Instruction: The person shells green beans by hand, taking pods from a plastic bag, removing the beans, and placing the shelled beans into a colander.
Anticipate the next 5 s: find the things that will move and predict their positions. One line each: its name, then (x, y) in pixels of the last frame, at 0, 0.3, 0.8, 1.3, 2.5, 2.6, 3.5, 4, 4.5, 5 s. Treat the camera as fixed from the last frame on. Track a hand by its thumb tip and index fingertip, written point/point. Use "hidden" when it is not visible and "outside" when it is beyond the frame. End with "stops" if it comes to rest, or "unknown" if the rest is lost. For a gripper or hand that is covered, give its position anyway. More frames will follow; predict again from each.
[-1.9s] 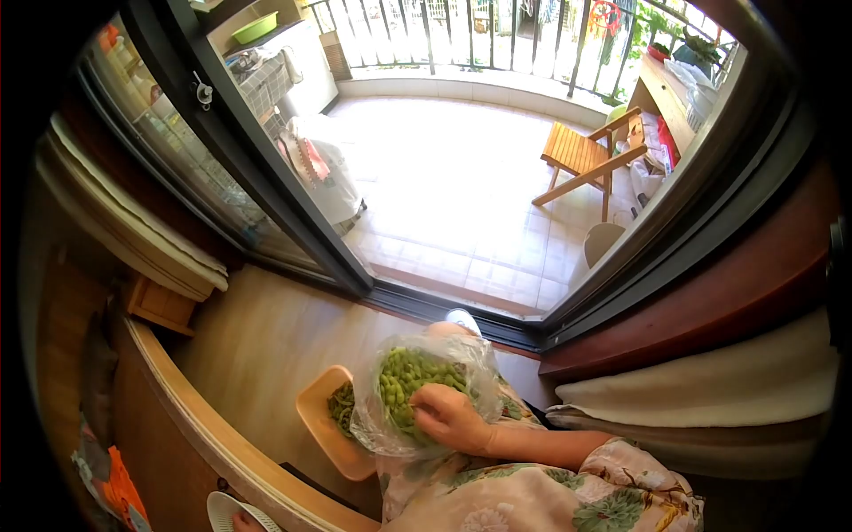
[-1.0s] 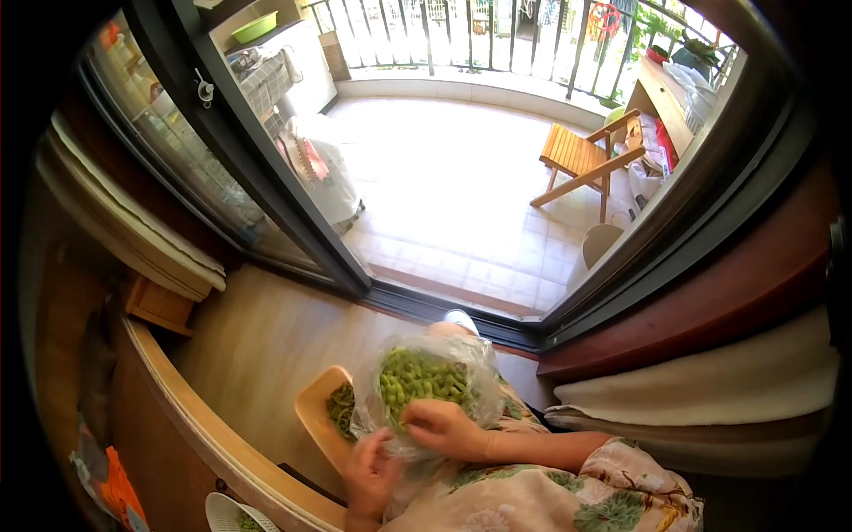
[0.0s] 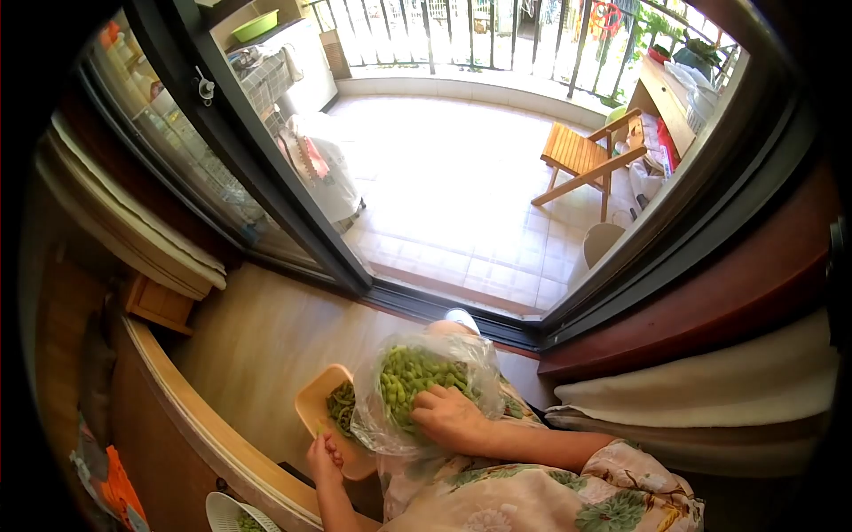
green bean pod: hidden hidden hidden hidden (363, 415) (341, 413) (329, 414) hidden hidden hidden
left hand: (318, 434)/(328, 436) (324, 431)/(330, 429) (318, 432)/(327, 431) (376, 427)/(382, 419) (360, 422)/(369, 420) (339, 420)/(346, 415) (326, 421)/(325, 413) (406, 421)/(407, 408) (401, 421)/(408, 417) (412, 425)/(420, 423)

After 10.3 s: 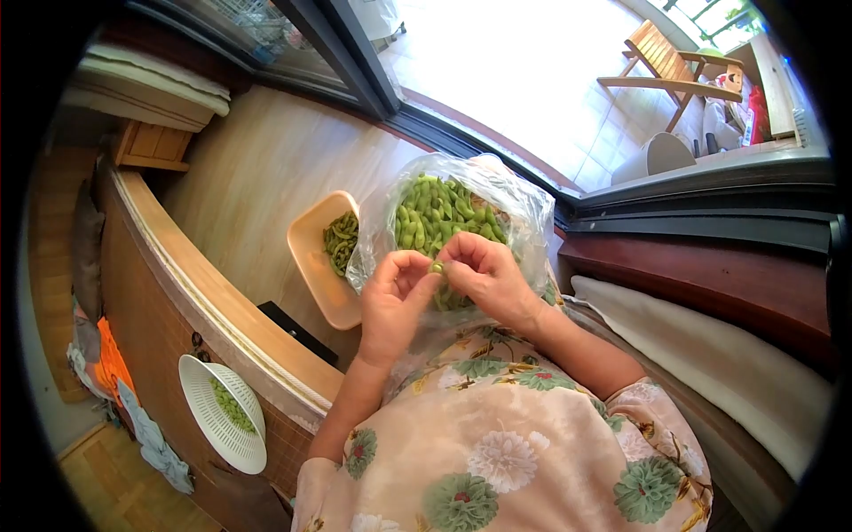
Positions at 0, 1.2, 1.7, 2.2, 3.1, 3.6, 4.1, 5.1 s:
green bean pod: (437, 269) (433, 271) (433, 266) (440, 261) (435, 260) (434, 266) (437, 264) (459, 245)
left hand: (435, 277)/(429, 262) (425, 279)/(437, 255) (434, 273)/(437, 252) (435, 279)/(436, 260) (422, 273)/(432, 272) (417, 266)/(436, 274) (422, 275)/(434, 275) (430, 313)/(427, 303)
right hand: (447, 268)/(443, 269) (444, 268)/(448, 267) (444, 264)/(443, 264) (450, 251)/(448, 256) (444, 263)/(445, 266) (446, 262)/(444, 264) (442, 273)/(442, 265) (455, 252)/(456, 248)

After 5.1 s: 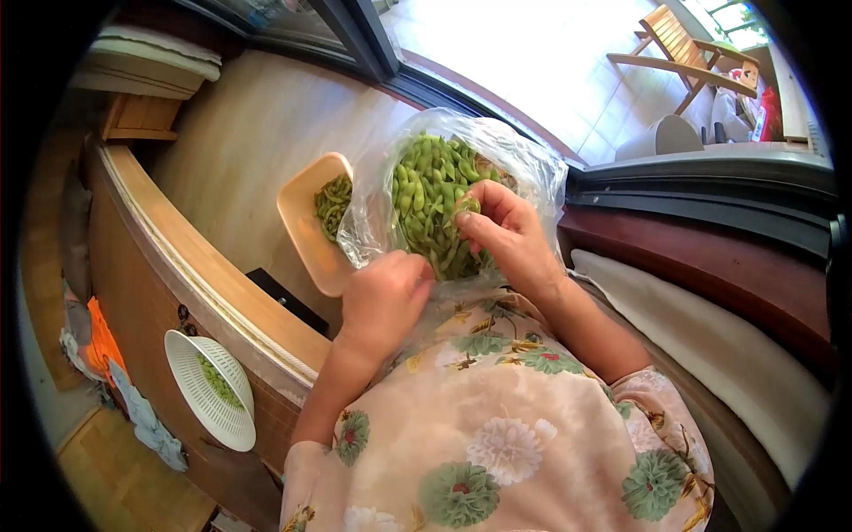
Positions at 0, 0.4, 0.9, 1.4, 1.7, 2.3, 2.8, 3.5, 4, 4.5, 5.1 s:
green bean pod: (465, 209) (466, 210) (465, 212) (448, 227) (451, 222) (448, 235) (444, 241) (450, 231) (450, 223) (302, 269) hidden
handful of shelled green beans: hidden hidden hidden (407, 261) hidden hidden hidden hidden hidden (207, 358) hidden
left hand: (428, 282)/(426, 272) (432, 285)/(427, 277) (422, 278)/(417, 274) (399, 251)/(411, 264) (405, 240)/(420, 252) (422, 244)/(428, 253) (419, 238)/(426, 257) (432, 242)/(441, 247) (400, 251)/(417, 248) (201, 356)/(196, 342) (185, 405)/(182, 392)
right hand: (460, 216)/(461, 211) (459, 218)/(461, 215) (460, 219)/(461, 215) (448, 229)/(451, 228) (451, 225)/(454, 224) (443, 247)/(440, 229) (444, 250)/(438, 231) (445, 239)/(443, 225) (446, 234)/(437, 224) (315, 267)/(279, 248) (390, 265)/(370, 258)

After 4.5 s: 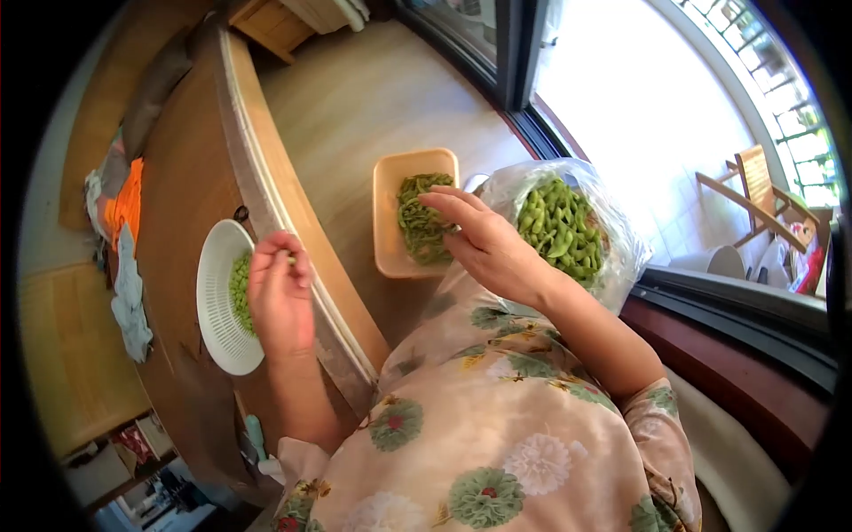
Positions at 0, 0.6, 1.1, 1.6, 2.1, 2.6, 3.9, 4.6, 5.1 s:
clear plastic bag of bean pods: (562, 234) (562, 234) (556, 241) (555, 249) (558, 251) (550, 241) (554, 250) (562, 246) (562, 246)
left hand: (283, 254)/(286, 237) (207, 297)/(209, 283) (482, 253)/(474, 225) (496, 254)/(498, 232) (499, 255)/(498, 234) (539, 203)/(536, 172) (520, 177)/(524, 175) (519, 257)/(521, 202) (504, 284)/(506, 228)
right hand: (459, 231)/(435, 199) (517, 261)/(502, 248) (554, 297)/(554, 287) (592, 276)/(598, 259) (599, 273)/(604, 251) (598, 215)/(601, 183) (602, 199)/(600, 187) (598, 274)/(617, 237) (589, 300)/(609, 254)

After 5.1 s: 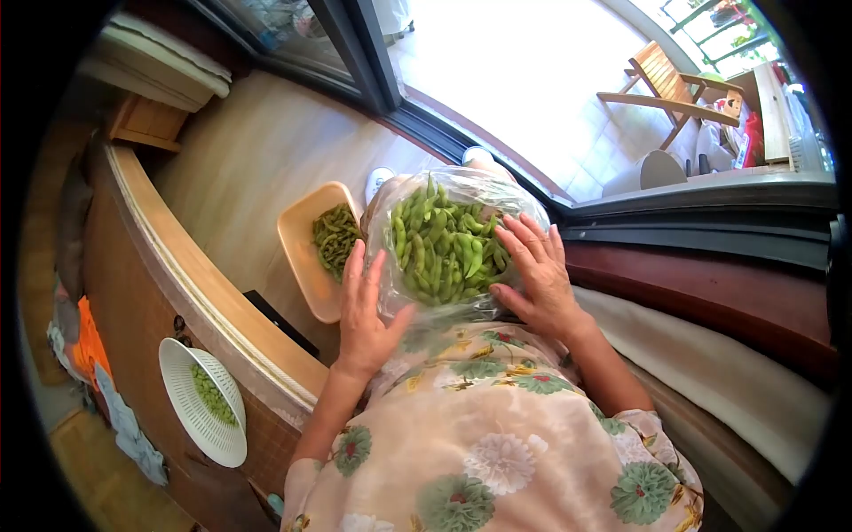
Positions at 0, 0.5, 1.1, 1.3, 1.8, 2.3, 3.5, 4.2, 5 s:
clear plastic bag of bean pods: (447, 246) (449, 237) (464, 232) stops
left hand: (407, 306)/(382, 254) (420, 264)/(406, 262) (425, 274)/(422, 267) (437, 279)/(443, 270) (444, 279)/(443, 269) (442, 272)/(437, 260) (435, 256)/(447, 274) (439, 268)/(442, 258) (441, 269)/(436, 257)
right hand: (501, 285)/(502, 232) (469, 271)/(461, 247) (465, 252)/(457, 241) (461, 249)/(451, 251) (457, 262)/(450, 259) (459, 262)/(453, 261) (461, 252)/(451, 255) (448, 252)/(446, 246) (447, 257)/(443, 255)

